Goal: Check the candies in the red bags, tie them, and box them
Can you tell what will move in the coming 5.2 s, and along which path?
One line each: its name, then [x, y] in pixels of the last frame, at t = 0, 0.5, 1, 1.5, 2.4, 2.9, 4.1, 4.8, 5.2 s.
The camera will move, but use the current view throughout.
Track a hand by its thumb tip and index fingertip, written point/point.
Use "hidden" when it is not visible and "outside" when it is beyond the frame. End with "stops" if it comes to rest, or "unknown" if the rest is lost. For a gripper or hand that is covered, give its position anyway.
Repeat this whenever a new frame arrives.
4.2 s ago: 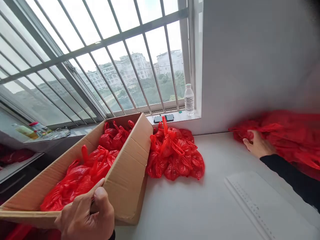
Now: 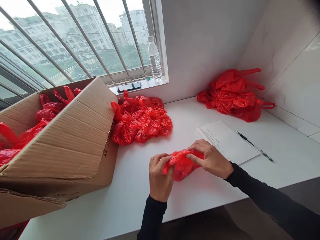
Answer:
red plastic bag of candies: [181, 164] [182, 160] [182, 165] [174, 165] [172, 185] [165, 182] [180, 180] [182, 185] [181, 185]
left hand: [173, 162]/[175, 158] [163, 161]/[161, 156] [153, 169]/[158, 172] [163, 171]/[159, 169] [168, 180]/[173, 198] [149, 180]/[144, 163] [162, 183]/[153, 167] [158, 184]/[151, 168] [146, 183]/[152, 169]
right hand: [188, 154]/[187, 151] [193, 154]/[191, 146] [210, 161]/[212, 147] [191, 177]/[194, 184] [189, 172]/[189, 175] [185, 159]/[182, 154] [200, 168]/[191, 167] [206, 179]/[205, 185] [206, 168]/[201, 154]

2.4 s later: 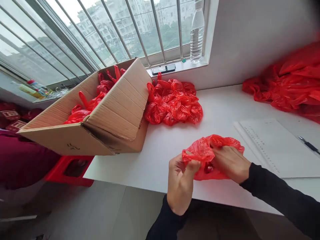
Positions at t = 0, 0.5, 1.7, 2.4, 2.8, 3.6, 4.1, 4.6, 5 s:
red plastic bag of candies: [210, 158] [202, 154] [210, 162] [211, 166] [214, 163] [222, 160] [249, 172] [232, 171] [237, 168]
left hand: [197, 157]/[199, 173] [179, 151]/[175, 136] [191, 157]/[183, 141] [187, 156]/[182, 142] [178, 151]/[186, 141] [178, 134]/[185, 123] [228, 147]/[223, 149] [215, 143]/[219, 157] [256, 171]/[245, 181]
right hand: [213, 160]/[213, 162] [212, 146]/[209, 141] [227, 160]/[216, 156] [233, 172]/[230, 177] [242, 159]/[239, 144] [287, 127]/[275, 123] [263, 149]/[243, 121] [254, 151]/[249, 147] [246, 165]/[231, 158]

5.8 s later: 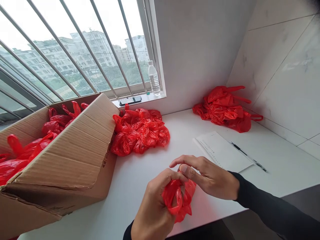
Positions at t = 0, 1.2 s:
red plastic bag of candies: [179, 197] [176, 188]
left hand: [186, 194]/[189, 189] [154, 190]/[159, 175]
right hand: [181, 167]/[170, 168] [189, 162]/[188, 168]

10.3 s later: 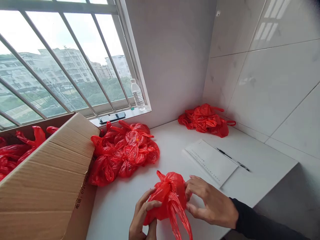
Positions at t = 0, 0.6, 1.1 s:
red plastic bag of candies with long loop handles: [169, 197] [174, 203] [177, 201]
left hand: [151, 212]/[157, 207] [167, 205]/[167, 196] [167, 205]/[168, 196]
right hand: [189, 203]/[190, 202] [182, 192]/[177, 187] [184, 191]/[180, 188]

